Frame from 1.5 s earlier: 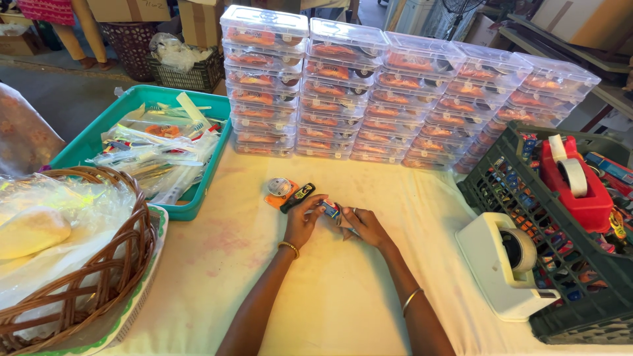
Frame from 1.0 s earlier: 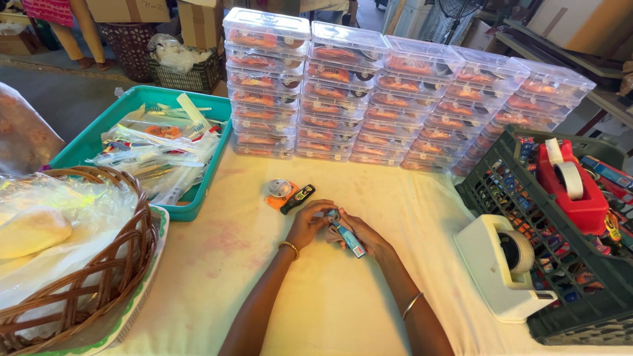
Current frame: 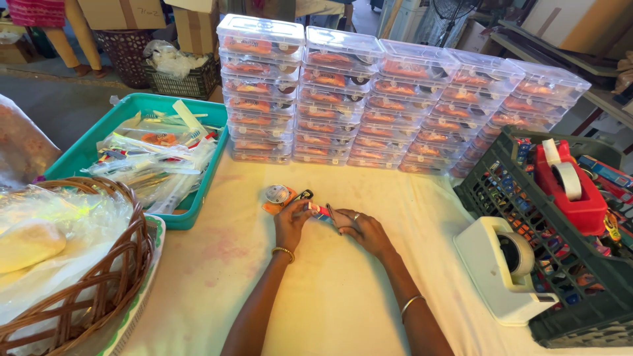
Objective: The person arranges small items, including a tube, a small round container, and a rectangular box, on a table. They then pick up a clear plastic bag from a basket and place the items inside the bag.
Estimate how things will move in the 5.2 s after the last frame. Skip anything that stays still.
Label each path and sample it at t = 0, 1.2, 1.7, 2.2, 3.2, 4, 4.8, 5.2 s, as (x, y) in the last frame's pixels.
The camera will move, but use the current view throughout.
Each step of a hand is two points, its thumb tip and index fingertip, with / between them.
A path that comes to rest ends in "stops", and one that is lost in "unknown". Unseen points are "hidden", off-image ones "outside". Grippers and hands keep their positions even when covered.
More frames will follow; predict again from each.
red and blue toothpaste box: (319, 211) (327, 213) (339, 217) (344, 216) (355, 207) (330, 195) (303, 211) (304, 208)
brown cloth piece: (340, 222) (348, 204) (354, 197) (352, 215) (352, 211) (407, 200) (417, 222) (405, 213)
left hand: (315, 211)/(310, 201) (310, 207)/(312, 203) (324, 217)/(328, 219) (339, 231)/(332, 215) (335, 220)/(338, 230) (318, 213)/(316, 215) (298, 221)/(295, 206) (157, 123)/(166, 112)
right hand: (337, 232)/(338, 209) (342, 214)/(351, 197) (357, 206)/(362, 193) (370, 204)/(345, 201) (351, 204)/(341, 209) (406, 199)/(412, 199) (383, 207)/(400, 212) (355, 213)/(363, 205)

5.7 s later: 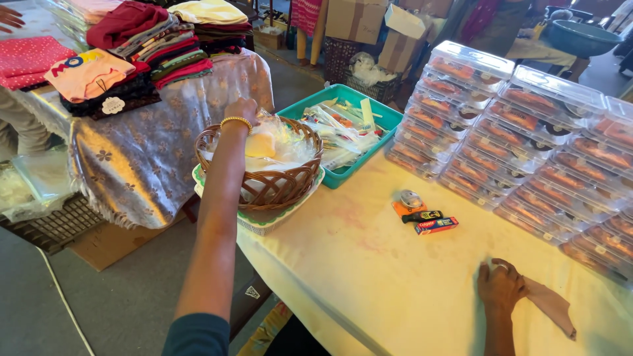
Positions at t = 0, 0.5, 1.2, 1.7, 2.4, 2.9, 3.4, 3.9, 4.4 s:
clear plastic bag: hidden (271, 122) (275, 121) (278, 122) (281, 120) (285, 126) (271, 123) (273, 130) (292, 63)
pale yellow lump: (259, 145) (259, 145) (259, 145) (259, 145) (269, 160) (273, 154) (278, 132) (283, 147) (278, 157)
left hand: (259, 124)/(253, 114) (257, 109)/(260, 108) (272, 94)/(269, 97) (270, 109)/(266, 104) (272, 123)/(268, 123) (269, 118)/(270, 121) (255, 124)/(252, 127) (254, 118)/(254, 119) (283, 78)/(281, 76)
right hand: (482, 264)/(494, 262) (484, 266)/(496, 264) (484, 265)/(497, 263) (487, 251)/(498, 244) (268, 168)/(269, 149) (269, 167)/(279, 143) (278, 152)/(283, 119) (277, 161)/(293, 134) (274, 162)/(286, 140)

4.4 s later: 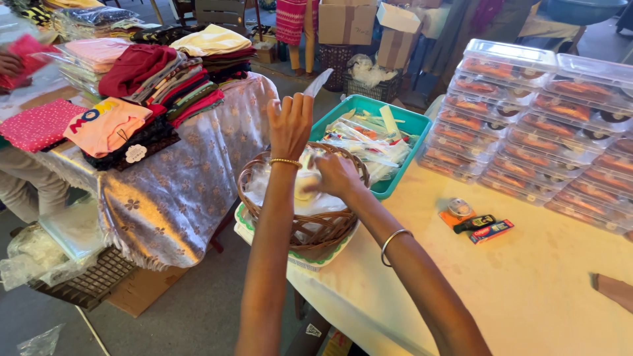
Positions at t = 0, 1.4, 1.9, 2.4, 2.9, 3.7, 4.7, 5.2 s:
small round container: (459, 208) (459, 208) (459, 208) (441, 191) (426, 189) stops
clear plastic bag: (315, 87) (469, 236) (472, 246) (474, 257) (470, 270) (464, 270) (456, 263) (460, 262)
pale yellow lump: (308, 185) (280, 184) stops
left hand: (306, 103)/(304, 101) (446, 217)/(443, 214) (449, 222)/(448, 222) (461, 227)/(461, 203) (475, 247)/(469, 238) (477, 248)/(479, 241) (471, 236)/(462, 238) (472, 237)/(468, 236)
right hand: (304, 190)/(312, 165) (500, 247)/(500, 245) (508, 244)/(527, 239) (510, 244)/(500, 246) (479, 252)/(500, 232) (483, 251)/(487, 247) (467, 257)/(486, 257) (472, 255)/(481, 248)

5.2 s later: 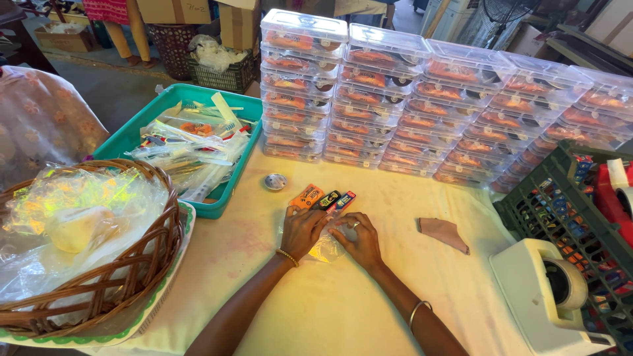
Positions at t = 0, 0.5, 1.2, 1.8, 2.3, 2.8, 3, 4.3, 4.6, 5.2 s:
clear plastic bag: (322, 243) (330, 235) (327, 213) (333, 204) (325, 201) (326, 233) (330, 227) (336, 237) (326, 226) (290, 199)
left hand: (327, 217)/(324, 216) (337, 233)/(330, 201) (324, 225)/(334, 204) (328, 226)/(346, 208) (343, 239)/(362, 226) (352, 261)/(370, 247) (351, 259)/(371, 244) (319, 227)/(328, 194) (304, 225)/(337, 202) (277, 193)/(293, 178)
right hand: (332, 232)/(338, 223) (348, 225)/(349, 225) (359, 214)/(359, 217) (365, 215)/(351, 207) (358, 225)/(347, 211) (357, 218)/(336, 206) (362, 210)/(342, 202) (334, 236)/(331, 210) (327, 242)/(323, 219) (322, 242)/(326, 214)

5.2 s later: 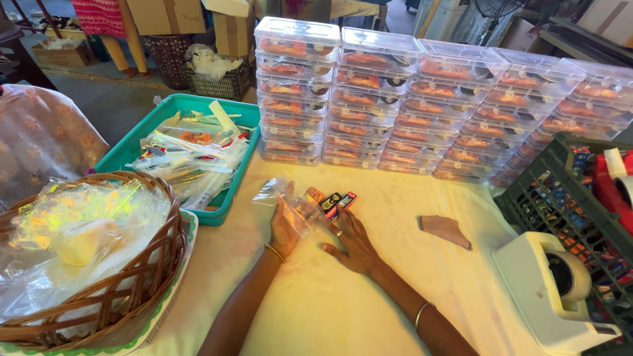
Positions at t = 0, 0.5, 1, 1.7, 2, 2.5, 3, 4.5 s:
red and blue toothpaste box: (341, 205) (354, 209) (337, 225) (355, 220) (342, 226) (347, 221) (347, 220) (335, 222)
clear plastic bag: (290, 205) (289, 205) (286, 206) (283, 202) (286, 202) (310, 208) (317, 219) (331, 236)
left hand: (277, 199)/(292, 183) (274, 198)/(293, 185) (272, 198)/(293, 186) (267, 199)/(286, 187) (274, 200)/(291, 188) (301, 213)/(310, 193) (318, 233)/(325, 221) (315, 226)/(318, 215)
right hand: (323, 246)/(326, 218) (335, 236)/(342, 224) (338, 235)/(344, 220) (356, 229)/(362, 218) (342, 236)/(348, 223) (344, 229)/(352, 216) (347, 229)/(363, 220) (345, 232)/(358, 221)

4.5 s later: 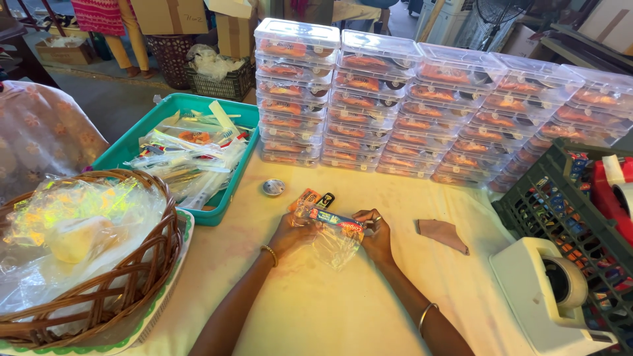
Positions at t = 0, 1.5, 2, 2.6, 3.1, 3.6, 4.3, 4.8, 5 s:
red and blue toothpaste box: (334, 222) (292, 194) (296, 193) (285, 187) (293, 195) (295, 197) (311, 209) (290, 188) (281, 174)
black tube: (323, 202) (323, 202) (323, 202) (311, 206) (355, 207) (350, 205) (330, 216) (297, 195) (287, 186)
clear plastic bag: (330, 235) (306, 203) (312, 204) (302, 200) (310, 207) (310, 210) (323, 225) (309, 198) (299, 185)
left hand: (315, 226)/(318, 214) (286, 201)/(288, 200) (286, 200)/(290, 199) (276, 195)/(281, 189) (287, 200)/(285, 198) (289, 201)/(286, 200) (310, 225)/(300, 201) (297, 212)/(290, 194) (290, 204)/(284, 189)
right hand: (345, 232)/(358, 221) (337, 235)/(342, 219) (345, 230)/(346, 228) (304, 236)/(307, 220) (365, 217)/(371, 210) (368, 217)/(373, 208) (353, 228)/(359, 210) (365, 220)/(367, 212) (341, 224)/(340, 212)

